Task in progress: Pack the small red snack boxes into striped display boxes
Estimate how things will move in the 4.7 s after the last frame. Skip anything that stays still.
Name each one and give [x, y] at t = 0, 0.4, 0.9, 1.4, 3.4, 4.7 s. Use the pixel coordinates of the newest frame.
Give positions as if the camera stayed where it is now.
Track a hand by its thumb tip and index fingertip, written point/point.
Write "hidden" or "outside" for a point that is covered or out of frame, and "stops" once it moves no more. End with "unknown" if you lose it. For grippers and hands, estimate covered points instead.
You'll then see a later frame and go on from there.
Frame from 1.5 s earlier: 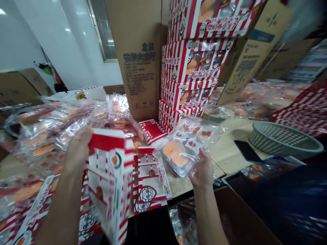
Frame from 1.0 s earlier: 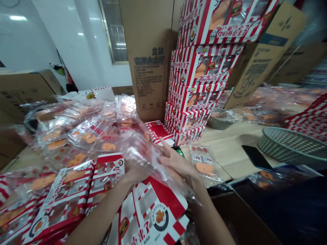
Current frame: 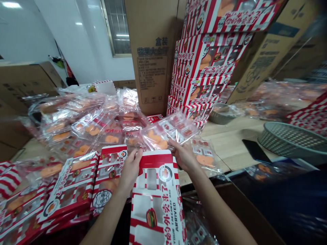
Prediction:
red striped window box: [156, 201] [155, 207] [160, 221] [160, 219] [64, 188] [64, 188]
clear bagged snack tray: [169, 133] [162, 139] [167, 157] [160, 166] hidden hidden
clear bagged snack tray: [203, 154] [203, 154] [203, 154] [203, 154] [206, 156] [223, 149]
left hand: [143, 150]/[145, 154] [143, 157]/[143, 164] [148, 179]/[148, 183] [147, 181]/[151, 174] [148, 213]/[155, 208] unknown
right hand: [169, 141]/[169, 141] [167, 148]/[165, 147] [175, 174]/[168, 169] [171, 154]/[165, 151] [212, 165]/[219, 173] [210, 154]/[211, 151]

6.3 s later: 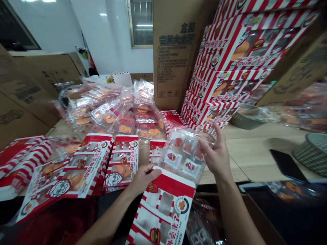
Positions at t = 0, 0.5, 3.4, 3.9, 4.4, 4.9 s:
red striped window box: [162, 210] [154, 211] [90, 160] stops
red striped window box: [157, 150] [157, 150] [157, 150] [157, 150] [165, 172] [173, 195]
clear bagged snack tray: [184, 155] [154, 209] hidden hidden hidden hidden
clear bagged snack tray: hidden hidden [220, 161] [219, 140] [210, 131] [240, 140]
left hand: [159, 170]/[157, 177] [149, 169]/[144, 180] unknown
right hand: [200, 140]/[199, 131] [174, 202]/[162, 190] [232, 158]/[230, 160] [236, 138]/[227, 137] [207, 143]/[202, 139] [215, 144]/[216, 141]

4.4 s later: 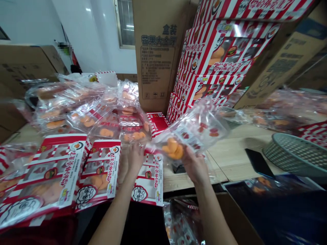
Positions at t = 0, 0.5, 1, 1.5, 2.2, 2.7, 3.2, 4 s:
red striped window box: [148, 178] [152, 205] [155, 224] [155, 232] [147, 219] [141, 177] stops
red striped window box: [158, 122] [158, 122] [158, 122] [158, 122] [158, 122] [161, 124] [158, 97] [161, 226]
clear bagged snack tray: [189, 135] [217, 143] [177, 158] [171, 169] [148, 225] hidden hidden hidden
clear bagged snack tray: hidden hidden [211, 173] [211, 173] [211, 173] [203, 165] [229, 170] [204, 164]
left hand: [144, 148]/[142, 147] [155, 159]/[152, 163] [151, 182]/[147, 187] [148, 188]/[142, 200] [142, 170]/[138, 178] [160, 136]/[164, 137] [156, 107]/[155, 100] [156, 167]/[151, 170]
right hand: [186, 148]/[183, 143] [194, 147]/[196, 144] [179, 172]/[178, 170] [191, 163]/[185, 154] [181, 191]/[172, 181] [200, 170]/[206, 171] [230, 179]/[228, 175] [194, 171]/[190, 165]

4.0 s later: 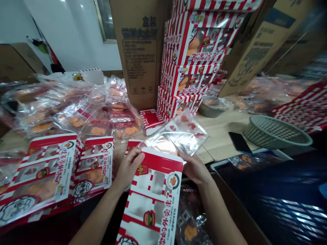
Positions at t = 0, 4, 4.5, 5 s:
red striped window box: [152, 201] [138, 163] stops
red striped window box: [152, 120] [146, 89] [133, 122] [105, 194]
clear bagged snack tray: hidden hidden [204, 144] [217, 140]
left hand: [145, 153]/[141, 157] [132, 98]/[126, 95] unknown

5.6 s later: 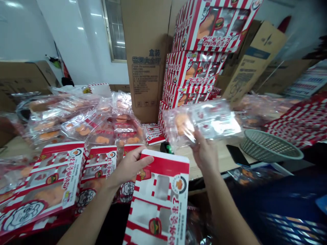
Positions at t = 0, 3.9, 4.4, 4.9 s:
red striped window box: [158, 201] [125, 182] stops
red striped window box: [152, 133] [152, 133] [152, 133] [121, 151]
clear bagged snack tray: hidden [161, 159] [152, 179] [193, 154]
left hand: [152, 156]/[150, 156] [135, 143]/[138, 143] [137, 161]/[144, 153] [135, 168]/[133, 168]
right hand: [197, 131]/[196, 128] [195, 141]/[189, 144] unknown

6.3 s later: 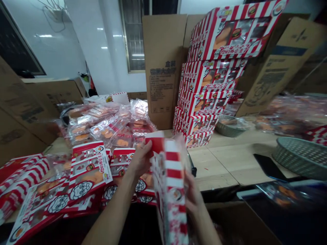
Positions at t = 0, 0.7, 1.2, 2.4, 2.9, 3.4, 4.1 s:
red striped window box: [145, 184] [145, 184] [145, 184] [145, 184] hidden hidden [157, 145]
red striped window box: hidden [173, 229] [175, 233] [165, 222] [156, 173] [157, 175] [164, 150]
clear bagged snack tray: [184, 160] [183, 158] [190, 167] [165, 226] hidden hidden hidden
right hand: [184, 166]/[174, 167] [186, 167]/[180, 164] [196, 193]/[187, 184] [185, 196]/[176, 180] [166, 164]/[158, 170] [172, 175]/[167, 174] [160, 162]/[173, 148]

